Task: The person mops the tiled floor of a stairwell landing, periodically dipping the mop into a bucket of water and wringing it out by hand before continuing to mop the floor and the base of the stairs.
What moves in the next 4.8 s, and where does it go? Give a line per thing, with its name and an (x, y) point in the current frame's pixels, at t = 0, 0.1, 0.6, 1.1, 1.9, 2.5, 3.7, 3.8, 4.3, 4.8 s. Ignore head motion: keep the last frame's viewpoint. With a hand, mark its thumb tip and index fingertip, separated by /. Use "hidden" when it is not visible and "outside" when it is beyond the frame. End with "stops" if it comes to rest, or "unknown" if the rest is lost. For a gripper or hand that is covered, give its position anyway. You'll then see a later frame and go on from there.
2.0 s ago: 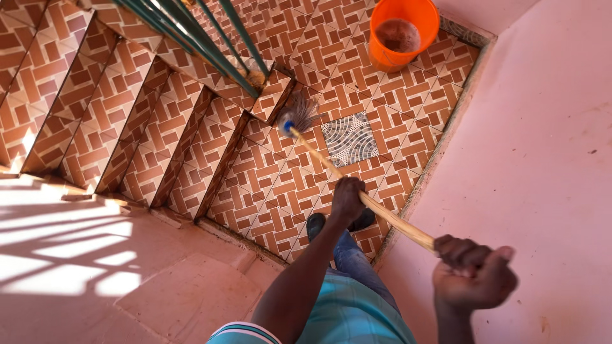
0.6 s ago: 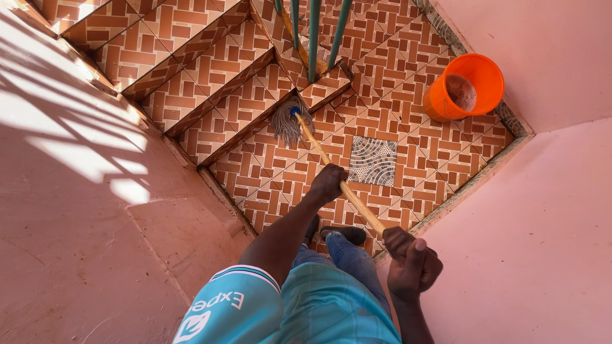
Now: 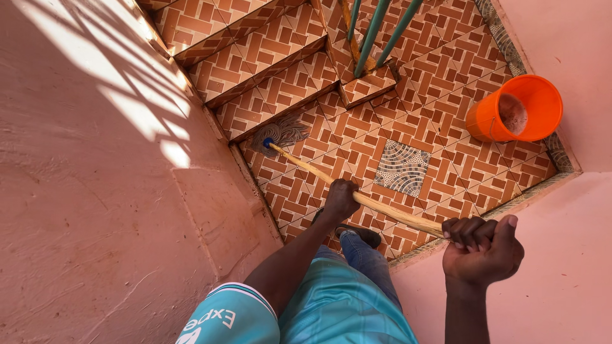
string mop with wooden handle: (323, 177) (319, 181) (325, 220) (292, 193) (395, 184) (418, 171) (519, 138) (518, 128) (539, 8) outside
left hand: (359, 198)/(359, 194) (356, 200)/(355, 195) (372, 229)/(372, 219) (328, 197)/(324, 201) (426, 220)/(405, 212) (428, 198)/(412, 204) (504, 178)/(494, 175) (502, 167)/(492, 164) (514, 59)/(507, 60) (586, 2)/(578, 4)
right hand: (521, 222)/(492, 254) (515, 210)/(488, 247) (544, 186)/(517, 240) (421, 230)/(416, 269) (472, 254)/(448, 283) (445, 246)/(432, 261) outside/(579, 234) (593, 199)/(566, 214) (557, 46)/(557, 61) outside

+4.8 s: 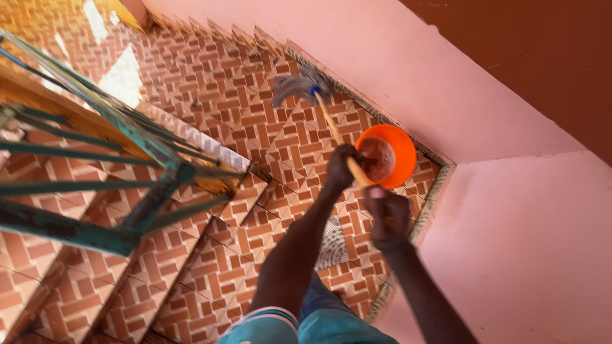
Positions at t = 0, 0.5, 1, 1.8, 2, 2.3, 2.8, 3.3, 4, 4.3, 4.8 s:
string mop with wooden handle: (338, 137) (376, 168) (327, 123) (357, 204) (365, 225) (342, 215) (331, 207) (366, 171) (404, 241) (393, 209) (355, 147)
left hand: (363, 157)/(358, 160) (423, 201)/(430, 195) (344, 162)/(341, 151) (409, 215)/(392, 218) (413, 232)/(404, 230) (385, 219)/(380, 220) (365, 202)/(358, 216) (376, 195)/(366, 190) (442, 247)/(431, 249) (413, 222)/(401, 232) (355, 170)/(352, 167)
right hand: (377, 191)/(377, 215) (596, 226)/(558, 262) (415, 191)/(397, 215) (571, 201)/(558, 258) (596, 214)/(583, 266) (548, 254)/(525, 302) (516, 263)/(501, 300) (375, 267)/(383, 279) outside (500, 300)/(485, 324) (387, 232)/(383, 240)

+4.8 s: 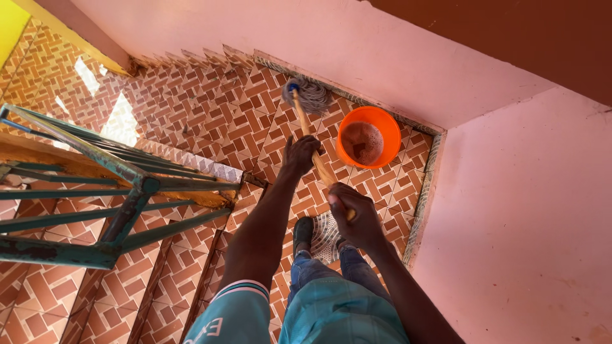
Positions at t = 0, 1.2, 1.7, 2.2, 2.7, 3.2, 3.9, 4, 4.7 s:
string mop with wooden handle: (305, 128) (321, 205) (304, 192) (328, 222) (345, 219) (388, 227) (392, 233) (404, 229) (498, 221)
left hand: (322, 152)/(320, 150) (379, 202)/(369, 207) (342, 196)/(334, 203) (369, 235)/(363, 231) (381, 228)/(375, 227) (430, 250)/(420, 249) (416, 244)/(403, 251) (423, 245)/(412, 249) (512, 261)/(489, 253)
right hand: (333, 197)/(333, 206) (503, 190)/(493, 240) (455, 226)/(444, 260) (556, 228)/(552, 278) (533, 269)/(535, 323) (597, 278)/(582, 321) (598, 306)/outside (599, 311)/outside (604, 291)/(583, 323)

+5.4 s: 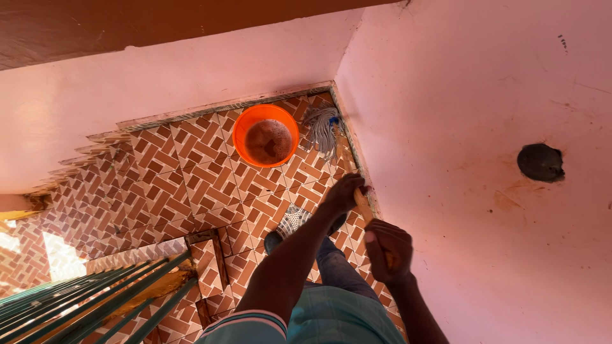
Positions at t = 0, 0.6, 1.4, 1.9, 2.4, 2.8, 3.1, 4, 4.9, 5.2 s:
string mop with wooden handle: (352, 168) (352, 195) (335, 146) (351, 146) (338, 120) (336, 110) (331, 105) (334, 87) (371, 81) (369, 78)
left hand: (372, 188)/(360, 190) (396, 189)/(387, 205) (367, 154)/(364, 156) (385, 148)/(380, 153) (373, 116)/(367, 123) (368, 103)/(363, 110) (352, 91)/(353, 92) (313, 68)/(310, 64) (297, 156)/(301, 162) (291, 183)/(296, 186)
right hand: (369, 232)/(377, 250) (498, 193)/(494, 237) (444, 177)/(441, 200) (463, 167)/(453, 182) (449, 85)/(442, 119) (510, 29)/(476, 74) (511, 15)/(481, 49) outside outside outside

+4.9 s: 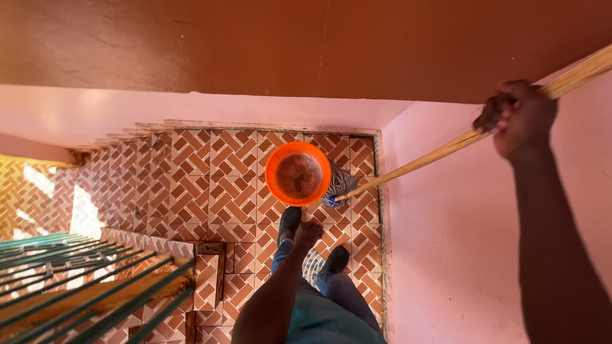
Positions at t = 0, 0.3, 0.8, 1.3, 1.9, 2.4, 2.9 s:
string mop with wooden handle: (421, 162) (419, 152) (387, 177) stops
orange plastic bucket: (298, 174) (298, 174) (298, 174) (299, 173) (302, 179) (290, 256) outside
left hand: (324, 220)/(326, 227) (310, 245)/(314, 249) (287, 231)/(292, 235) (269, 184)/(262, 183) (279, 203)/(277, 201) (275, 284)/(276, 284) outside
right hand: (505, 83)/(520, 108) (561, 60)/(538, 91) (350, 209)/(351, 211) (328, 168)/(332, 169) (329, 164)/(329, 164) (306, 221)/(306, 221) (252, 305)/(251, 310)

